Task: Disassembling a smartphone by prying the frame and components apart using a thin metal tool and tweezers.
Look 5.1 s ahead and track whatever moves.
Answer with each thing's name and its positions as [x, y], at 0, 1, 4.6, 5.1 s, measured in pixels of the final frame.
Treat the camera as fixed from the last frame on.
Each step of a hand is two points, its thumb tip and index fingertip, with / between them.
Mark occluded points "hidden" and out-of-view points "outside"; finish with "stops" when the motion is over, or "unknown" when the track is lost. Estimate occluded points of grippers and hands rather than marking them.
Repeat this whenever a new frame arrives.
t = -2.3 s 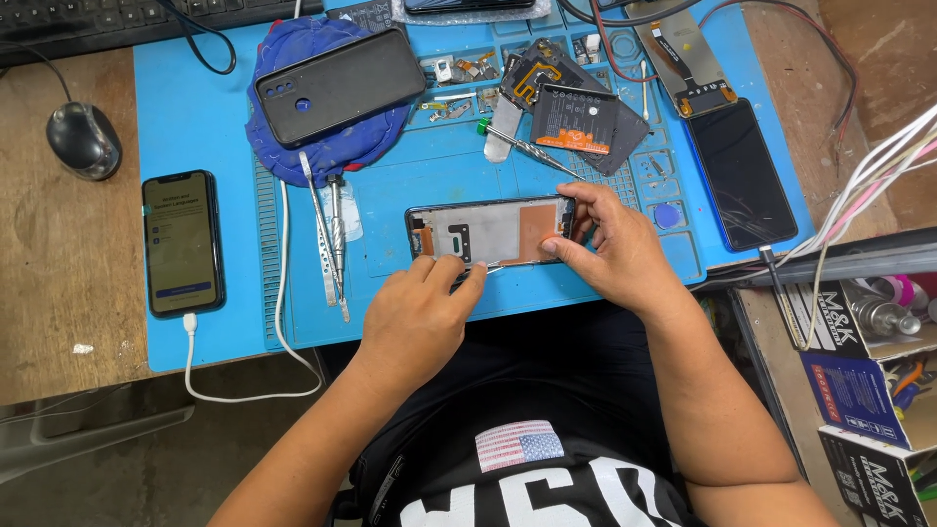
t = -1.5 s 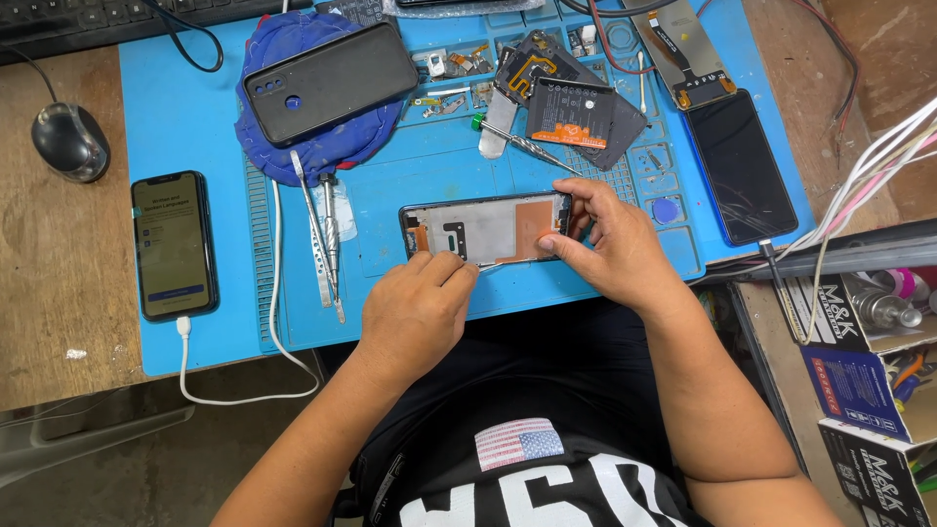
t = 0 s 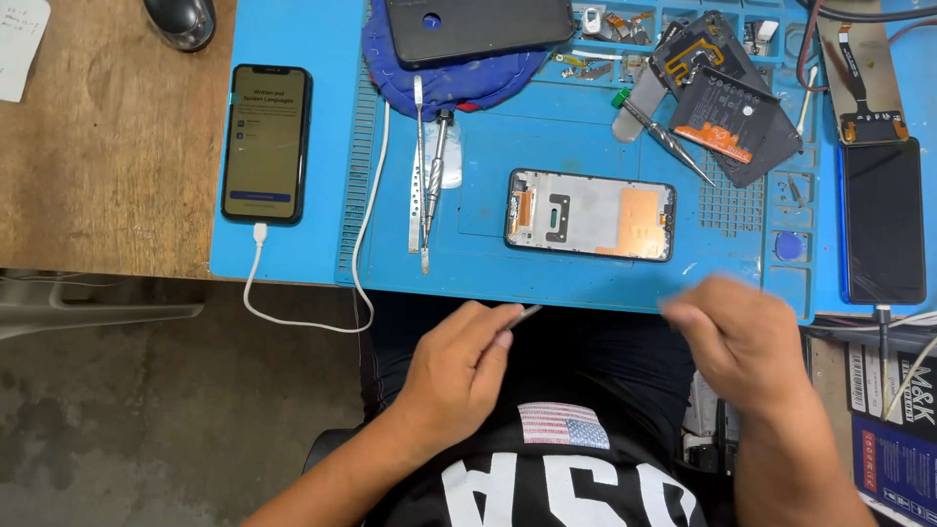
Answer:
opened phone frame with silver and copper interior: [590, 215] [599, 243] [643, 237] [643, 237]
metal tweezers: [518, 318] [504, 221] hidden hidden
left hand: [505, 336]/[521, 307] [490, 253]/[512, 210] unknown
right hand: [676, 306]/[667, 314] [584, 293]/[622, 217] outside outside

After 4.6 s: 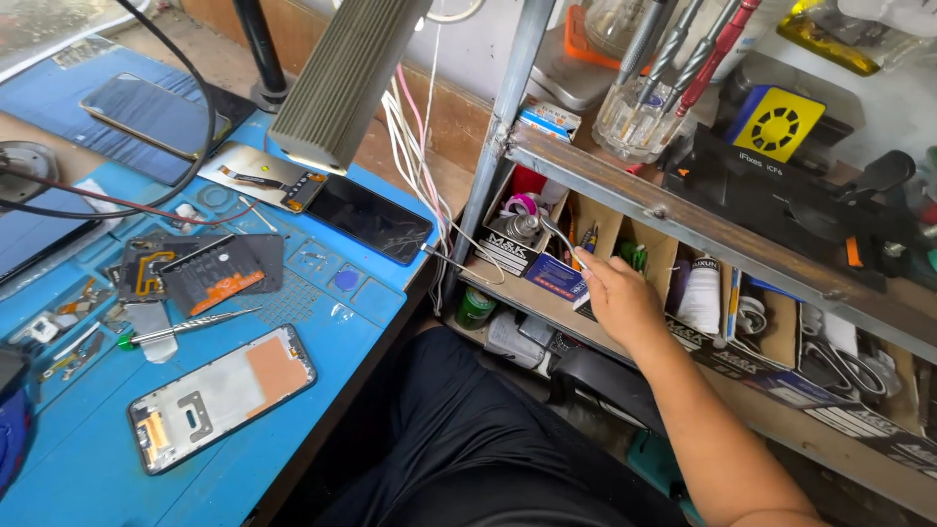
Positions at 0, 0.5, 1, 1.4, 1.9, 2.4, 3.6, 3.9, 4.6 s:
opened phone frame with silver and copper interior: [223, 398] [223, 398] [223, 398] [223, 398] [223, 398] [223, 398] [284, 472] [280, 471] [300, 456]
toothbrush with a cream and grey handle: [568, 249] [559, 245] [574, 255] [555, 250] [556, 269] outside outside outside outside
right hand: [589, 276]/[577, 253] [577, 270]/[563, 254] [590, 276]/[579, 255] [567, 281]/[560, 254] [568, 291]/[557, 275] [289, 446]/[257, 409] [330, 501]/[274, 417] [331, 501]/[278, 421] [345, 483]/[303, 400]

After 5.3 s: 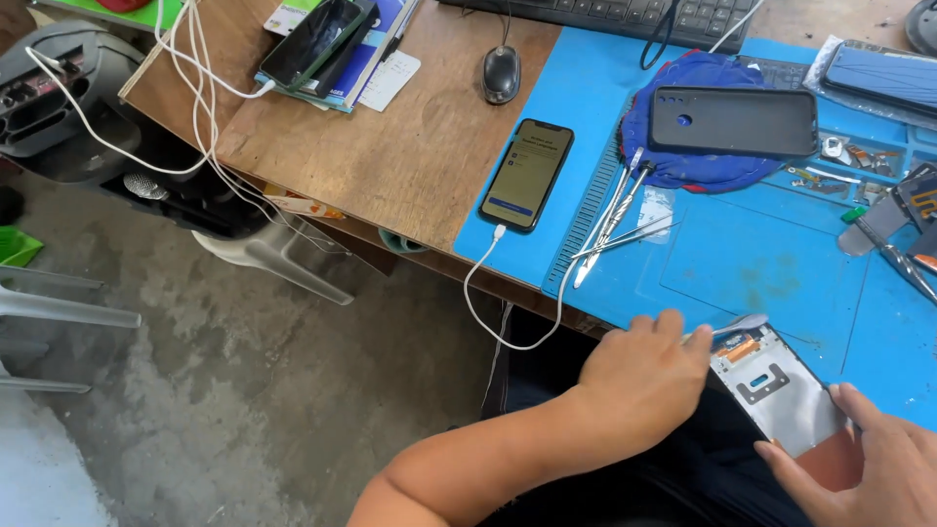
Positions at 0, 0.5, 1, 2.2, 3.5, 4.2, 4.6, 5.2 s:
opened phone frame with silver and copper interior: [786, 405] [789, 390] [770, 376] [788, 360] [791, 360] [788, 361] [791, 364] [785, 358]
toothbrush with a cream and grey handle: [697, 337] [598, 347] [668, 328] [695, 304] [781, 311] [743, 310] [806, 317] [695, 299]
left hand: [685, 369]/[698, 332] [579, 375]/[608, 337] [633, 353]/[677, 322] [659, 299]/[701, 296] [757, 305]/[790, 309] [713, 303]/[734, 316] [780, 318]/[800, 332] [677, 293]/[715, 302]
right hand: [762, 453]/[844, 392] [766, 439]/[846, 381] [751, 428]/[823, 369] [799, 411]/[797, 382] stops

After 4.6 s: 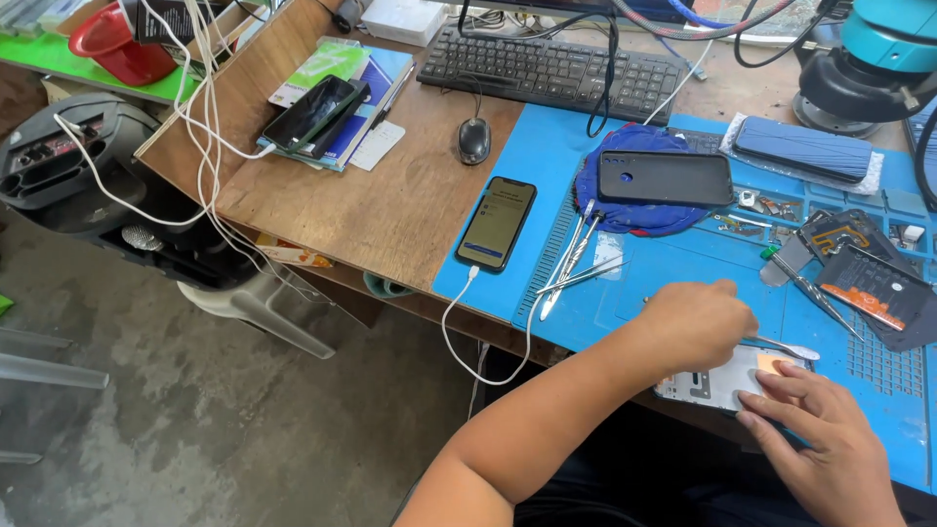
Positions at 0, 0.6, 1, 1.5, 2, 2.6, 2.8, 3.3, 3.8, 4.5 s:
opened phone frame with silver and copper interior: [733, 379] [727, 374] [730, 375] [730, 376] [720, 372] [739, 375] [739, 372] [731, 374] [711, 374] [792, 306]
toothbrush with a cream and grey handle: [736, 334] [643, 322] [651, 324] [676, 326] [661, 310] [753, 329] [719, 319] [736, 327] [567, 382] [590, 375]
left hand: [715, 335]/[735, 347] [627, 316]/[661, 324] [637, 327]/[653, 334] [650, 325]/[673, 337] [637, 306]/[671, 312] [726, 319]/[745, 327] [700, 313]/[713, 317] [708, 321]/[723, 328] [554, 395]/[575, 371] [571, 393]/[593, 372]
right hand: [751, 421]/[743, 397] [749, 419]/[744, 395] [750, 418]/[743, 395] [750, 418]/[743, 397] [738, 410]/[737, 394] [746, 408]/[747, 402] [747, 410]/[747, 402] [742, 410]/[743, 400] [718, 394]/[721, 343] [813, 307]/[814, 280]

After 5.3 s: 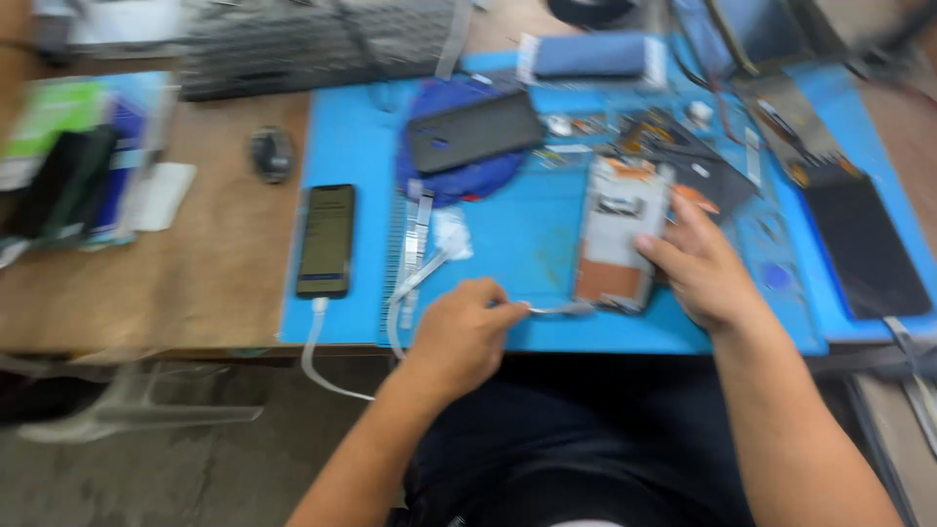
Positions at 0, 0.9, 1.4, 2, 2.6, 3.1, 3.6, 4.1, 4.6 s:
opened phone frame with silver and copper interior: [622, 234] [613, 259] [607, 286] [597, 302] [602, 298] [605, 295] [602, 298] [609, 289] [609, 289]
toothbrush with a cream and grey handle: [524, 310] [486, 339] [472, 344] [471, 345] [503, 307] [572, 267] [509, 263] [489, 283] [489, 283]
white charging cable: [372, 398] [372, 398] [372, 398] [372, 398] [372, 398] [372, 398] [372, 398] [391, 387] [359, 384]
left hand: [495, 316]/[521, 310] [458, 389]/[478, 339] [450, 386]/[463, 341] [451, 383]/[469, 340] [484, 332]/[506, 303] [550, 282]/[575, 267] [485, 292]/[501, 277] [335, 307]/[315, 315] [315, 325]/[298, 333]
right hand: [636, 239]/[637, 188] [618, 272]/[676, 200] [611, 321]/[624, 277] [617, 330]/[620, 309] [599, 347]/[604, 324] [600, 339]/[602, 322] [601, 344]/[603, 321] [460, 307]/[455, 296] [305, 216]/[316, 175]

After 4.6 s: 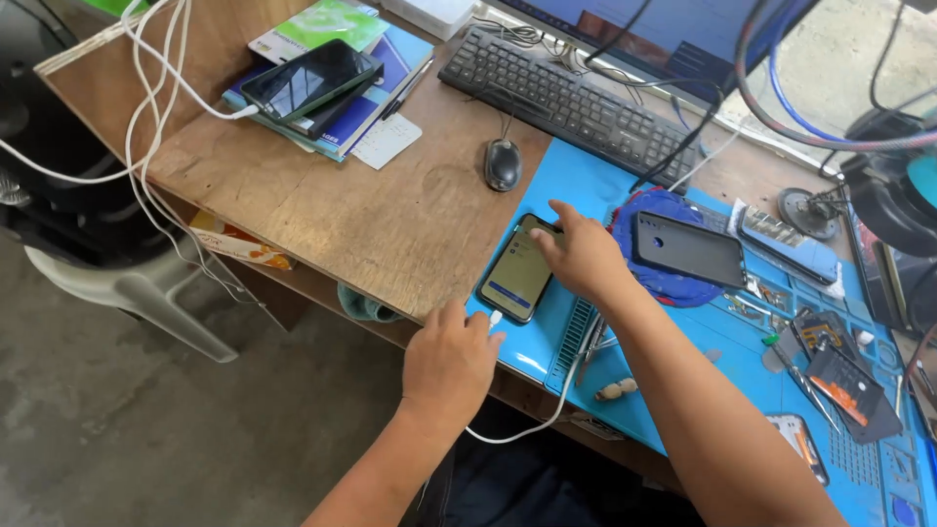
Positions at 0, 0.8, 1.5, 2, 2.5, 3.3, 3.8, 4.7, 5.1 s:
black smartphone with a lit screen: [523, 268] [498, 303] [501, 305] [500, 306] [507, 302] [509, 302] [510, 303] [541, 248] [547, 249]
left hand: [498, 337]/[473, 335] [482, 379]/[464, 374] [469, 367]/[458, 383] [449, 390]/[447, 397] [465, 375]/[464, 382] [475, 370]/[469, 391] [494, 381]/[465, 350] [540, 281]/[512, 208] [542, 291]/[498, 215]
right hand: [536, 237]/[552, 207] [536, 271]/[528, 229] [546, 273]/[536, 232] [573, 270]/[546, 226] [577, 269]/[545, 228] [568, 267]/[547, 229] [601, 279]/[579, 223] outside outside/[889, 519]

